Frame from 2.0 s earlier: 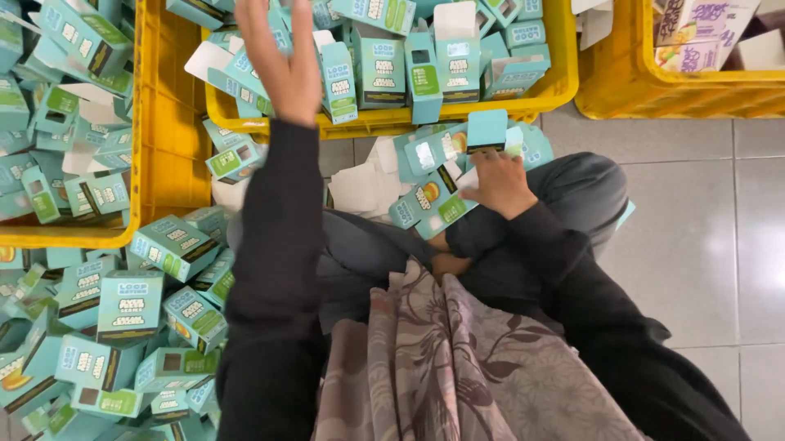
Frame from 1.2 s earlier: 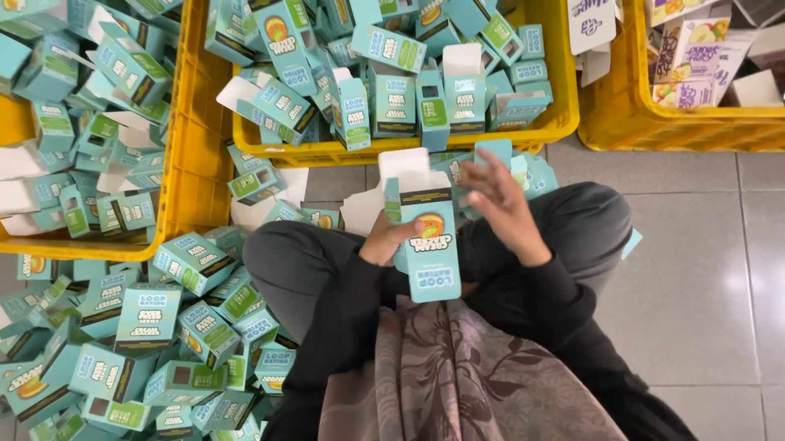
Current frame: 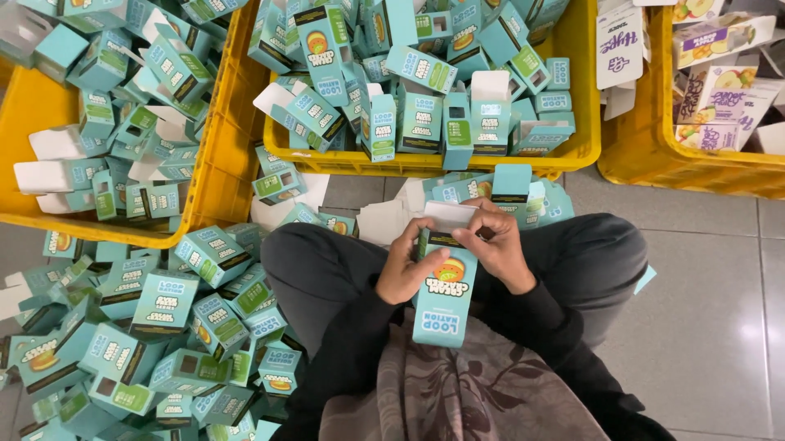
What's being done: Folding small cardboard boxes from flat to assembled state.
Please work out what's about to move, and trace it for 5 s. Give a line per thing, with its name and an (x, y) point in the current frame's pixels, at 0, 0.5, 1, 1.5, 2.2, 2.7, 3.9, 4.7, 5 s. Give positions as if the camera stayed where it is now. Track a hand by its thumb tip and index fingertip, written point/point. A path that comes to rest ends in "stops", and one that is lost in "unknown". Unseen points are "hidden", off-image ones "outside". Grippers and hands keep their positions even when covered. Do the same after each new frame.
teal cream cracker box: (445, 284) (438, 278) (434, 268) (435, 255) (431, 270) (429, 271) (429, 267) (462, 223) (410, 159)
left hand: (448, 254)/(438, 231) (447, 250)/(437, 232) (468, 272)/(420, 208) (454, 270)/(421, 221) (456, 266)/(426, 229) (449, 266)/(413, 221) (447, 266)/(418, 214) (407, 223)/(400, 203) (412, 216)/(361, 159)
right hand: (454, 233)/(469, 243) (461, 219)/(455, 212) (466, 219)/(457, 208) (451, 242)/(460, 202) (452, 243)/(467, 224) (445, 255)/(457, 231) (434, 251)/(426, 232) (501, 199)/(497, 173) (449, 144)/(414, 165)

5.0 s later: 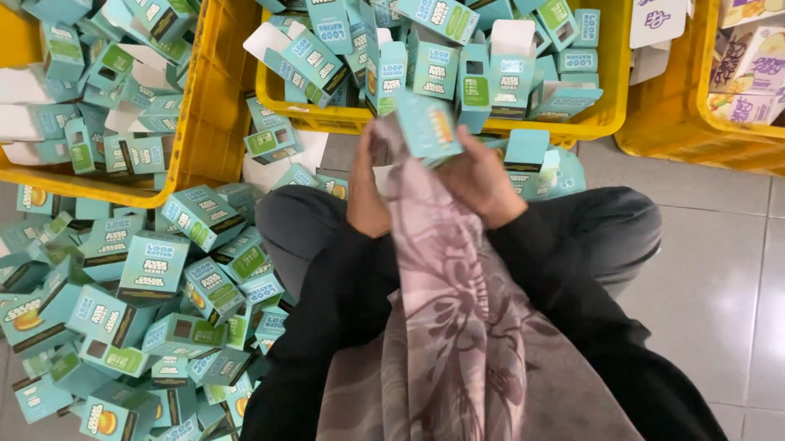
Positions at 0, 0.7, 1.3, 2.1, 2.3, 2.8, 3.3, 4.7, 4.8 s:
teal cream cracker box: (426, 125) (293, 114) (274, 130) (449, 123) (447, 134) (438, 134) (456, 153) (464, 167) (462, 168)
white cardboard insert: hidden hidden (394, 185) (621, 194) (607, 232) (598, 230) (583, 210) hidden hidden
left hand: (426, 188)/(372, 122) (342, 147)/(305, 128) (253, 114)/(262, 128) (462, 159)/(435, 117) (459, 168)/(432, 126) (446, 174)/(425, 138) (453, 189)/(435, 151) stops
right hand: (471, 109)/(428, 130) (398, 195)/(398, 165) (408, 190)/(409, 173) (630, 218)/(624, 183) (576, 253)/(568, 238) (583, 244)/(610, 211) (579, 228)/(591, 192) (476, 178)/(458, 175) (467, 173)/(452, 167)

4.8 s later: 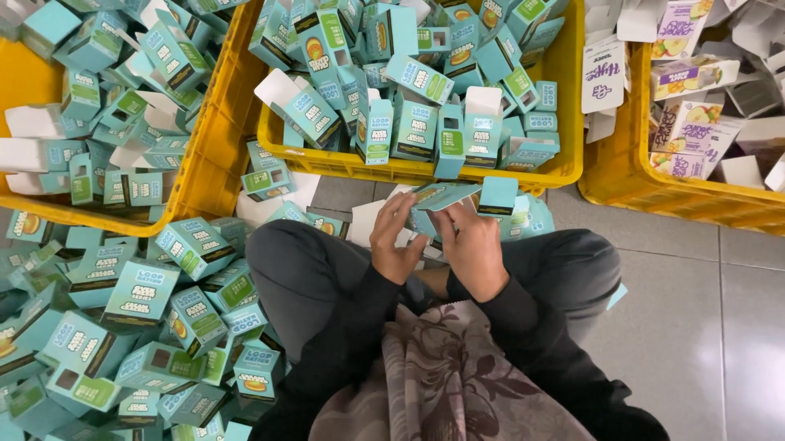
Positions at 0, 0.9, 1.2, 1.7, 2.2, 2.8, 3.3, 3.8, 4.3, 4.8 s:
teal cream cracker box: (439, 206) (438, 224) (440, 238) (433, 247) (430, 255) (426, 249) (422, 247) (433, 266) (339, 235) (202, 225)
left hand: (432, 227)/(414, 195) (432, 240)/(403, 191) (433, 255)/(426, 214) (420, 256)/(424, 225) (429, 262)/(421, 219) (444, 277)/(400, 211) (437, 275)/(395, 208) (445, 291)/(422, 228) (361, 236)/(329, 202) (230, 200)/(174, 167)
right hand: (444, 211)/(430, 205) (451, 229)/(460, 185) (453, 237)/(451, 222) (447, 250)/(482, 191) (443, 247)/(459, 254) (436, 229)/(430, 218) (433, 241)/(421, 218) (435, 265)/(431, 238) (453, 231)/(459, 196) (446, 240)/(442, 221)

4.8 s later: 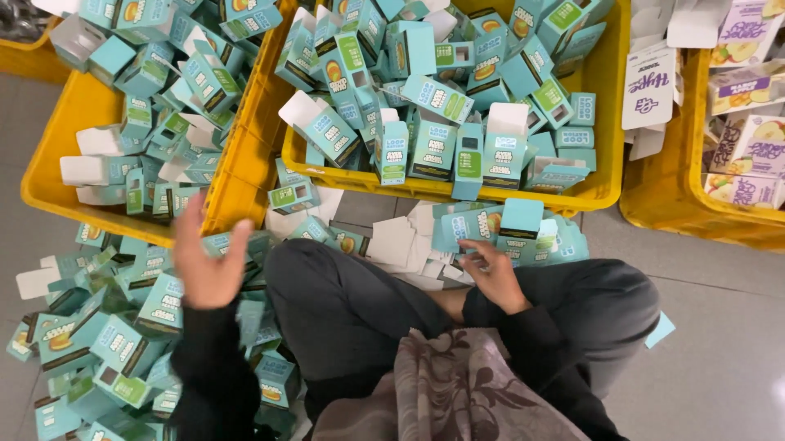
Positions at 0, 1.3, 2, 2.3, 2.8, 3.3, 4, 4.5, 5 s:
teal cream cracker box: (221, 246) (236, 313) stops
teal cream cracker box: (346, 76) (333, 118) (357, 206) (336, 199) (332, 200) (331, 202) (327, 202) (340, 209) (344, 210)
white cardboard insert: hidden hidden hidden hidden hidden (395, 233) (500, 206) (625, 295) (623, 301)
left hand: (247, 222)/(198, 193) (315, 160)/(302, 147) (392, 220)/(344, 182) (364, 197)/(348, 197) (365, 186)/(338, 187) (359, 190)/(335, 189) (361, 186)/(330, 190) (352, 212)/(347, 201) (356, 214)/(350, 201)
right hand: (463, 259)/(459, 239) (451, 241)/(453, 209) (399, 212)/(375, 222) (390, 258)/(399, 223) (398, 252)/(388, 226) (402, 233)/(402, 231) (528, 209)/(531, 205) (630, 328)/(627, 321) (627, 318)/(643, 284)

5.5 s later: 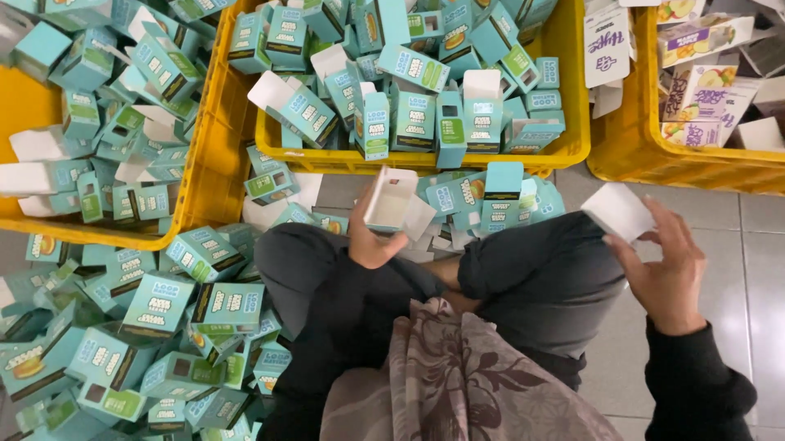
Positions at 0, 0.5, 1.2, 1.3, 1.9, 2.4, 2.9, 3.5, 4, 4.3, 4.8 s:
teal cream cracker box: (390, 202) (418, 209) (418, 214) (412, 216) (403, 218) (401, 214) (418, 214) (436, 238) (426, 247) stops
white cardboard insert: (618, 212) (440, 213) (426, 199) hidden hidden hidden (417, 220) hidden hidden hidden hidden
left hand: (402, 235)/(390, 173) (429, 239)/(416, 169) (439, 235)/(406, 171) (441, 233)/(401, 171) (435, 227)/(392, 170) (428, 230)/(395, 177) (416, 252)/(409, 200) (440, 264)/(427, 236) (434, 262)/(386, 208) (451, 270)/(395, 198) (455, 268)/(394, 193)
right hand: (609, 239)/(646, 199) (450, 213)/(424, 215) (429, 217)/(422, 224) (425, 215)/(418, 224) (410, 208)/(407, 213) (402, 215)/(394, 222) (439, 248)/(439, 191) (459, 256)/(451, 235) (438, 259)/(446, 226) (441, 247)/(439, 237) (438, 231)/(427, 222)

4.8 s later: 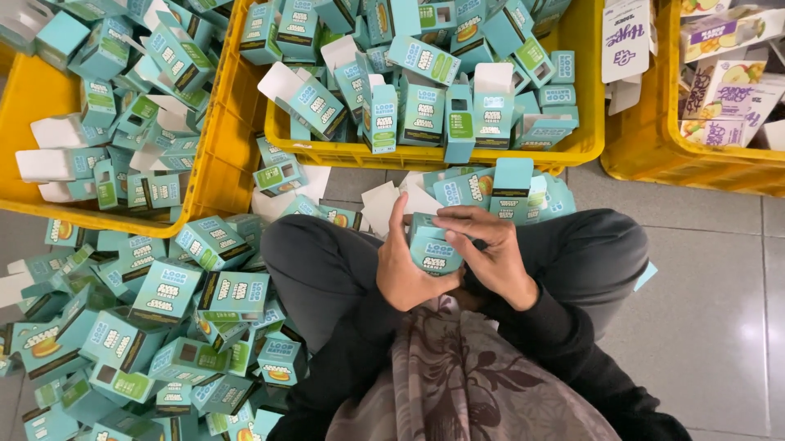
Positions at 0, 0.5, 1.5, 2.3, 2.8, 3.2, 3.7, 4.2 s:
teal cream cracker box: (435, 245) (432, 242) (85, 336) (118, 339) stops
teal cream cracker box: (312, 104) (312, 104) (312, 104) (312, 104) (318, 89) (334, 114) (403, 217) (378, 188)
left hand: (464, 269)/(405, 193) (460, 266)/(404, 191) (47, 333)/(49, 326) (155, 236)/(122, 219) (345, 111)/(316, 86) (344, 116)/(319, 97) (409, 244)/(407, 228) (402, 218)/(374, 186)
right hand: (448, 232)/(436, 223) (435, 246)/(427, 226) (520, 204)/(519, 186) (514, 215)/(515, 197) (511, 211)/(508, 193) (509, 209)/(506, 194) (421, 253)/(426, 198) (425, 225)/(419, 193)

